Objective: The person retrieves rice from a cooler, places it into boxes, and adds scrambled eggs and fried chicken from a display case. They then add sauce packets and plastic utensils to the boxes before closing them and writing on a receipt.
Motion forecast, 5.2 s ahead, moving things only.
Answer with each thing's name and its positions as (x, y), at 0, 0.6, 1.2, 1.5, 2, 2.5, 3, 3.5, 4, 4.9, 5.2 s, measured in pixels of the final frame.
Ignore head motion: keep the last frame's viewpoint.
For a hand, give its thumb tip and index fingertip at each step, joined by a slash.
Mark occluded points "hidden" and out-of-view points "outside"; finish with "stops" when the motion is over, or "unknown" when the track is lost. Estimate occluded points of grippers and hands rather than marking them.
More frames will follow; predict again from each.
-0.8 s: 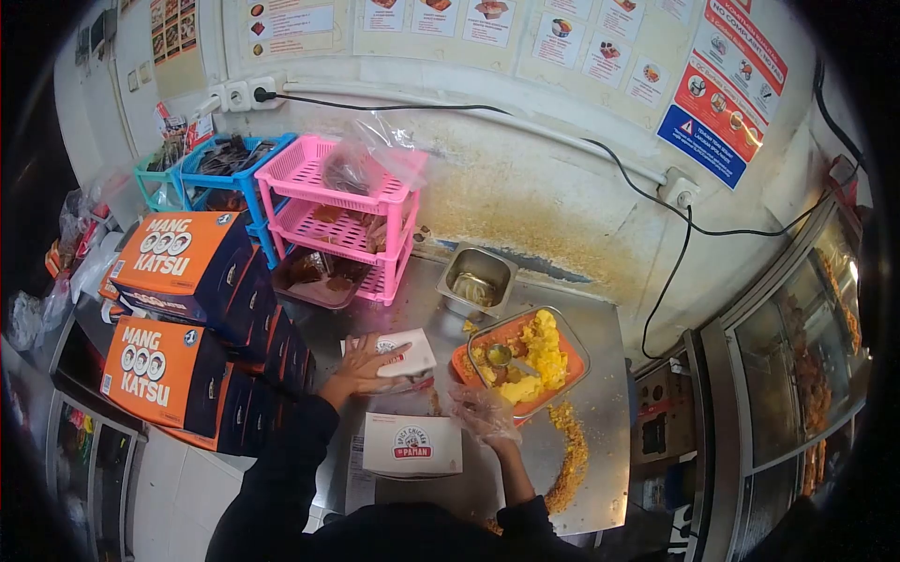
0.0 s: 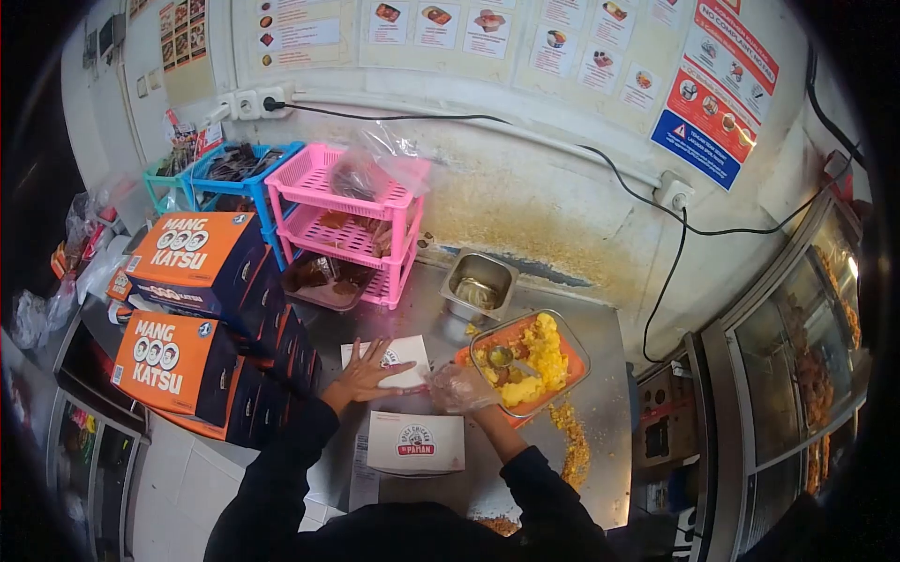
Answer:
white Spicy Chicken Paman box: (390, 362) (380, 369) (380, 369) (380, 369) (371, 384) (424, 443) (232, 529) (217, 391) (192, 332) stops
white Spicy Chicken Paman box: (416, 443) (416, 443) (407, 437) (380, 357) (375, 348) (404, 410) (215, 500) (203, 359) (202, 340) stops
long white paper receipt: (361, 455) (361, 455) (361, 455) (359, 469) (361, 409) (278, 406) (215, 398) (170, 389) (170, 376) (171, 353) (171, 353)
clear plastic glove: (458, 386) (358, 298) (353, 285) stops
left hand: (402, 391)/(411, 363) (323, 259)/(326, 261) (355, 452)/(339, 434) (367, 475)/(347, 448) (368, 394)/(313, 363) (353, 421)/(353, 406) (170, 495)/(185, 474) (165, 351)/(183, 348) (135, 320)/(129, 304) (132, 325)/(135, 306) (131, 340)/(138, 323)
right hand: (437, 391)/(435, 383) (399, 419)/(386, 386) (415, 468)/(388, 408) (407, 393)/(368, 331) (392, 368)/(373, 316) (418, 412)/(428, 391) (227, 513)/(246, 492) (208, 369)/(241, 357) (150, 322)/(156, 298) (143, 343)/(156, 315) (143, 349)/(150, 322)

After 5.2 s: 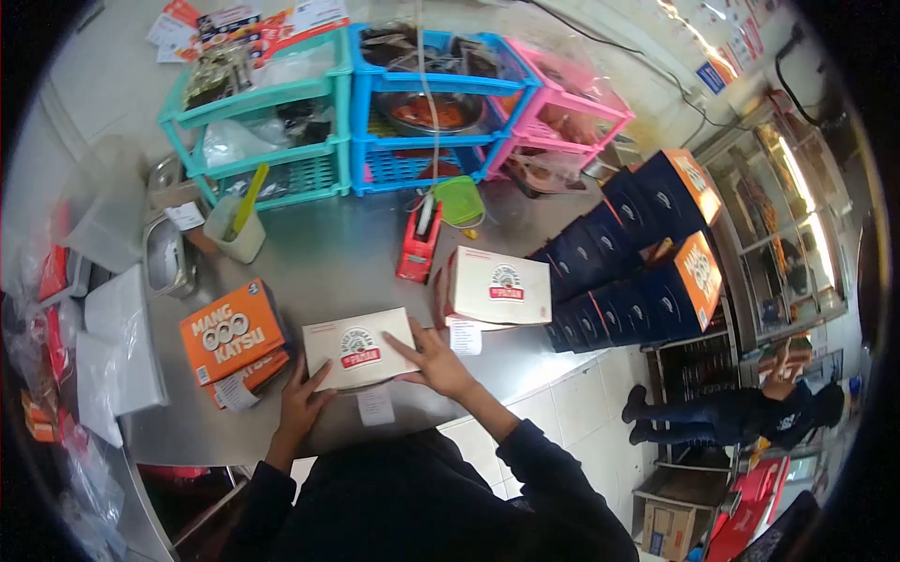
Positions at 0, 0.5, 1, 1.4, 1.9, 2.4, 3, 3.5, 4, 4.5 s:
long white paper receipt: (465, 337) (465, 337) (465, 337) (466, 356) (469, 342) (469, 348) (472, 352) (476, 352) hidden hidden
black pen: hidden hidden (438, 256) (455, 244) (502, 353) (506, 352) (512, 361) (525, 369) (486, 361) hidden
left hand: (338, 397)/(328, 364) (369, 407)/(360, 381) (464, 360)/(441, 344) (461, 377)/(448, 358) (474, 353)/(452, 329) (471, 356)/(446, 331) (476, 375)/(466, 331) (473, 380)/(469, 330) (423, 398)/(428, 392) (310, 508)/(295, 494)
right hand: (397, 380)/(387, 335) (434, 312)/(432, 288) (454, 244)/(441, 239) (477, 231)/(471, 223) (486, 345)/(484, 342) (491, 343)/(489, 335) (495, 355)/(494, 347) (515, 362)/(515, 356) (469, 366)/(457, 355) (291, 473)/(256, 457)

